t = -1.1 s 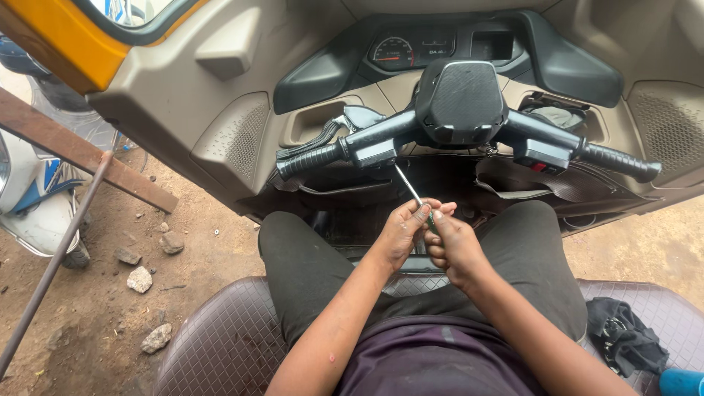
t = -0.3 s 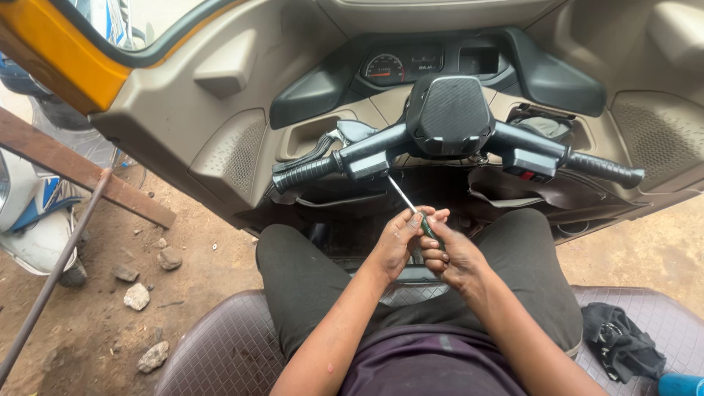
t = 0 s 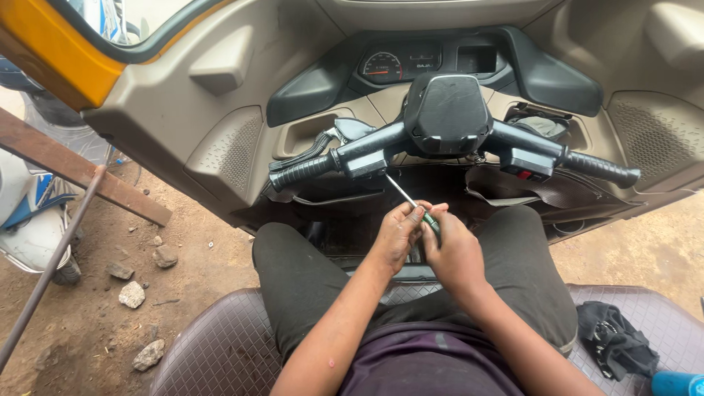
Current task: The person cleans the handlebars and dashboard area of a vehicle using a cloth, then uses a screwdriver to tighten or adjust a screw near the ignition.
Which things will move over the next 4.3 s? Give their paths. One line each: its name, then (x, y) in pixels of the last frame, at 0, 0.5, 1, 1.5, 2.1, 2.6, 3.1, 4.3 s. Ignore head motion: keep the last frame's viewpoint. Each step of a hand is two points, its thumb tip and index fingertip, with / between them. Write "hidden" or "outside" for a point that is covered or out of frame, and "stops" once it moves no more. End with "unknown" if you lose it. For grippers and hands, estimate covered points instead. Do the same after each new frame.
right hand: (426, 224)/(431, 227) (424, 224)/(420, 232) (422, 223)/(411, 231) (423, 239)/(434, 214) (430, 217)/(428, 231) (423, 216)/(416, 232) (438, 214)/(427, 224) (416, 222)/(423, 220)

